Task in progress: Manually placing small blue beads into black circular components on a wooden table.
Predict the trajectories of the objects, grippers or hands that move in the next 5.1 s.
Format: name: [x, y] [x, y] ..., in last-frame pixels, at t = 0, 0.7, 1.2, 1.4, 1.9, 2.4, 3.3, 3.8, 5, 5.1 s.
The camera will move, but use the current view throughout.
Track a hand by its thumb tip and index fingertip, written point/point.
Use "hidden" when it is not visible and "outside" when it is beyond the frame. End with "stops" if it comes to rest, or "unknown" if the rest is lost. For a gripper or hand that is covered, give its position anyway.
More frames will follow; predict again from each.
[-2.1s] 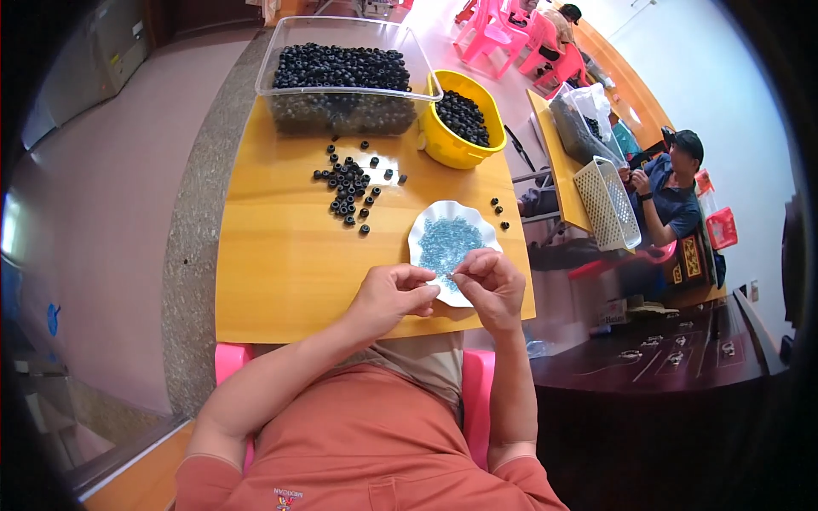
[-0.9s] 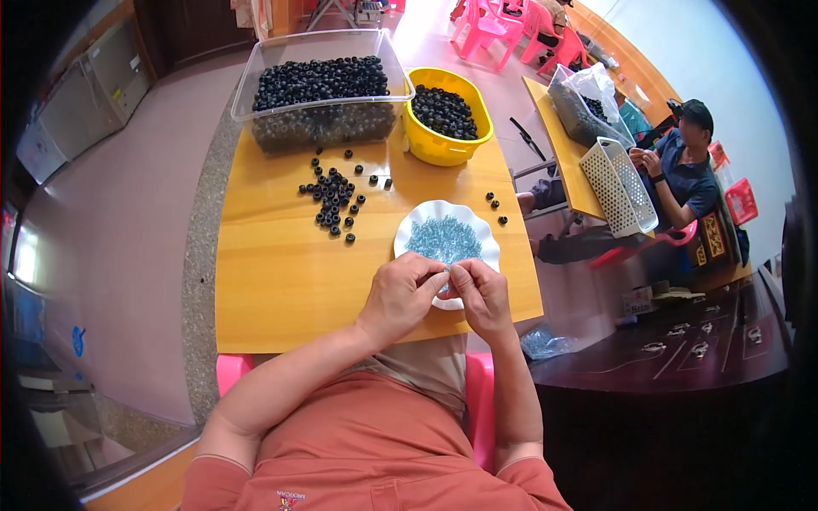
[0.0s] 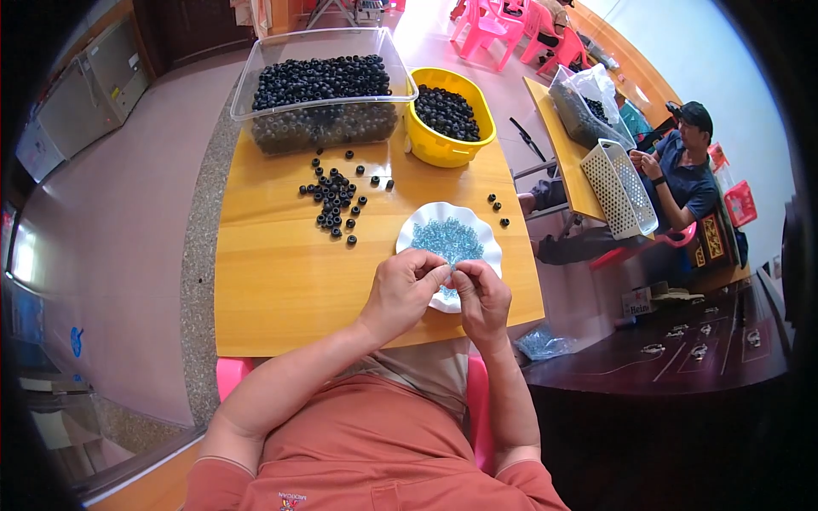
small blue bead: [451, 267] [455, 273] [441, 287] hidden hidden hidden hidden hidden hidden hidden
small black ring insert: hidden hidden [439, 289] [432, 295] [408, 291] [386, 283] [379, 283] stops
left hand: [447, 271]/[447, 270] [447, 271]/[443, 266] [437, 293]/[438, 286] [431, 303]/[433, 291] [404, 296]/[406, 291] [382, 288]/[384, 282] stops
right hand: [454, 275]/[455, 269] [466, 269]/[466, 261] [448, 291]/[446, 282] [439, 298]/[438, 289] [412, 309]/[408, 289] [394, 301]/[389, 284] [395, 182]/[392, 175] [363, 176]/[361, 167] [355, 232]/[340, 222] [349, 225]/[340, 215]

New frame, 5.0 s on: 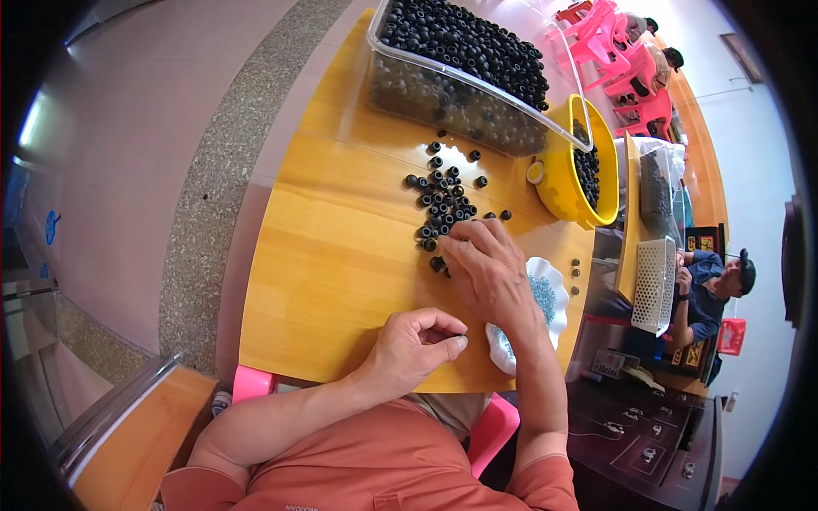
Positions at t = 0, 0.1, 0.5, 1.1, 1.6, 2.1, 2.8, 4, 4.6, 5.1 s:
small black ring insert: [464, 336] [464, 337] [464, 334] [458, 324] [455, 322] [457, 328] [456, 339] [466, 346] [470, 358] [468, 353]
black round cap: hidden hidden [432, 239] [477, 263] [488, 308] [482, 327] [471, 327] [473, 351] [473, 359] [472, 352]
left hand: [462, 343]/[463, 333] [463, 342]/[462, 334] [462, 341]/[462, 331] [458, 331]/[457, 320] [455, 327]/[456, 316] [451, 332]/[455, 325] [453, 344]/[463, 319] [460, 349]/[463, 338] [465, 363]/[466, 351] [464, 360]/[465, 348]
right hand: [458, 262]/[447, 245] [453, 250]/[448, 235] [442, 246]/[441, 231] [479, 272]/[483, 262] [489, 315]/[489, 309] [484, 332]/[482, 326] [471, 333]/[476, 327] [476, 354]/[477, 350] [476, 358]/[474, 356] [472, 355]/[470, 347]

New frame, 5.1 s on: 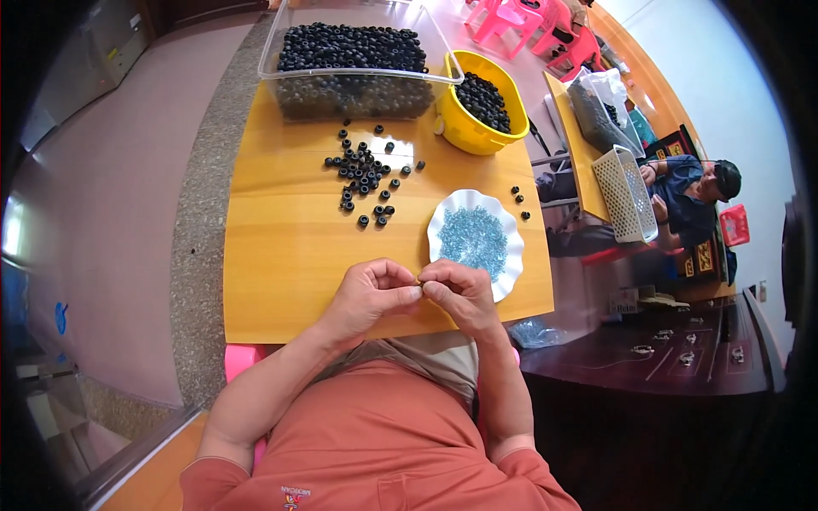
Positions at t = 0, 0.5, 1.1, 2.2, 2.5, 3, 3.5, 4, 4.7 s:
black round cap: [423, 285] [424, 287] [422, 279] [416, 276] [414, 274] [412, 272] [414, 274] [416, 277] [456, 237]
left hand: [414, 291]/[414, 282] [415, 288]/[414, 281] [410, 282]/[409, 277] [404, 270]/[405, 268] [403, 270]/[407, 268] [402, 269]/[407, 268] [403, 270]/[408, 270] stops
right hand: [424, 288]/[422, 283] [426, 292]/[424, 285] [421, 290]/[421, 277] [412, 285]/[424, 263] [413, 283]/[422, 264] [411, 280]/[419, 264] [410, 284]/[420, 263] [413, 287]/[420, 271] [450, 247]/[459, 225]

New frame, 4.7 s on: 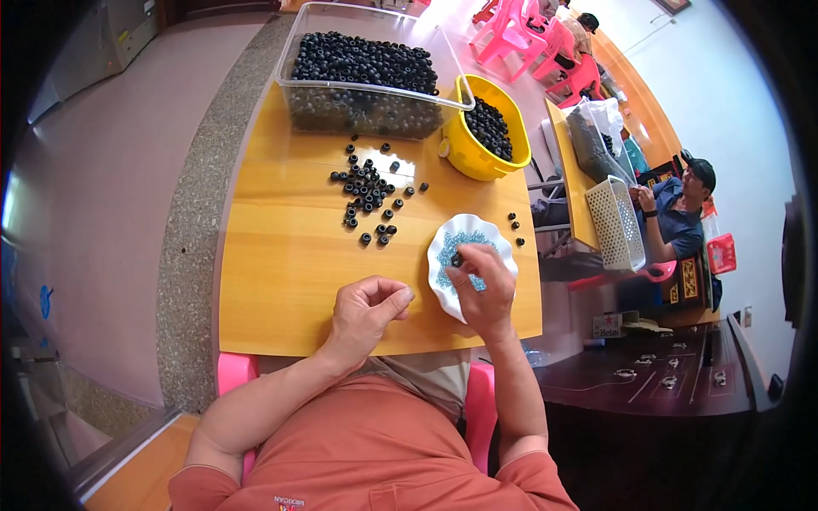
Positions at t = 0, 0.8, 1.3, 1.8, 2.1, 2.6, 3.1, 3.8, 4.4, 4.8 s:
black round cap: [456, 261] [500, 150] hidden hidden hidden hidden hidden hidden hidden hidden
black round cap: [366, 239] [366, 239] [366, 239] [368, 240] [370, 240] [386, 265] [389, 267] [390, 271] stops
left hand: [407, 293]/[408, 294] [408, 292]/[407, 292] [412, 293]/[413, 293] [402, 283]/[403, 284] [391, 272]/[392, 272] [381, 258]/[387, 260] [382, 263]/[387, 262] [383, 267]/[387, 265] stops
right hand: [450, 270]/[461, 250] [495, 159]/[504, 149] [376, 249]/[371, 231] [376, 251]/[369, 238] [378, 251]/[375, 237] [389, 279]/[391, 259] [399, 276]/[396, 265] [402, 279]/[401, 273] [396, 279]/[399, 273] [395, 280]/[402, 275]

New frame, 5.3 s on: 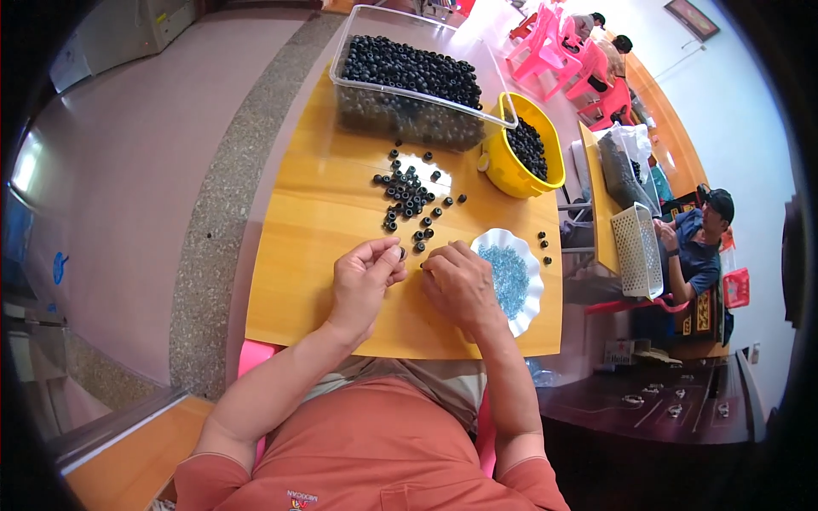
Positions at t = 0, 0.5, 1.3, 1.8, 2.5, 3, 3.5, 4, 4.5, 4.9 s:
black round cap: [403, 253] [413, 264] [441, 299] [443, 304] hidden hidden hidden hidden [458, 321] [458, 321]
small blue bead: hidden hidden hidden hidden hidden hidden [502, 282] [469, 312] [460, 319] [455, 318]
left hand: [395, 250]/[399, 244] [407, 260]/[409, 259] [436, 295]/[436, 294] [439, 301]/[438, 299] [441, 305]/[440, 302] [442, 305]/[440, 303] [442, 305]/[440, 303] [451, 310]/[456, 315] [454, 319]/[458, 325] [454, 323]/[454, 326]
right hand: [431, 272]/[436, 271] [433, 279]/[437, 266] [488, 293]/[492, 279] [490, 287]/[489, 280] [503, 286]/[503, 279] [506, 286]/[508, 278] [505, 285]/[508, 279] [477, 312]/[482, 304] [463, 323]/[466, 316] [459, 323]/[458, 322]

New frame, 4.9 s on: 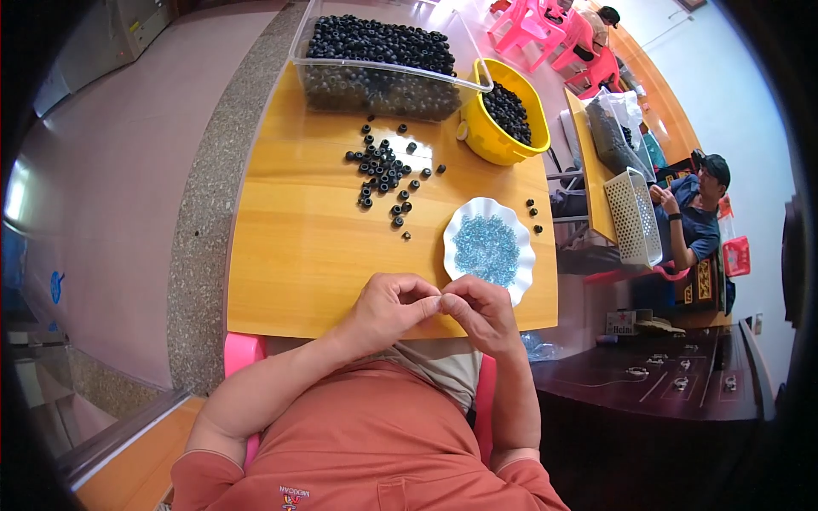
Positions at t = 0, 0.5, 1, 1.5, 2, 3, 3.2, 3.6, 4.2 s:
left hand: [439, 301]/[440, 304] [436, 302]/[436, 301] [438, 300]/[436, 300] [436, 298]/[433, 294] [433, 291]/[431, 290] [434, 291]/[438, 290] [434, 292]/[440, 290] [432, 294]/[439, 287] [425, 284]/[430, 279]
right hand: [445, 301]/[445, 299] [445, 299]/[445, 300] [445, 304]/[445, 303] [445, 291]/[439, 304] [446, 295]/[447, 291] [442, 298]/[447, 290] [441, 300]/[446, 291] [443, 300]/[448, 292] [435, 300]/[438, 278]

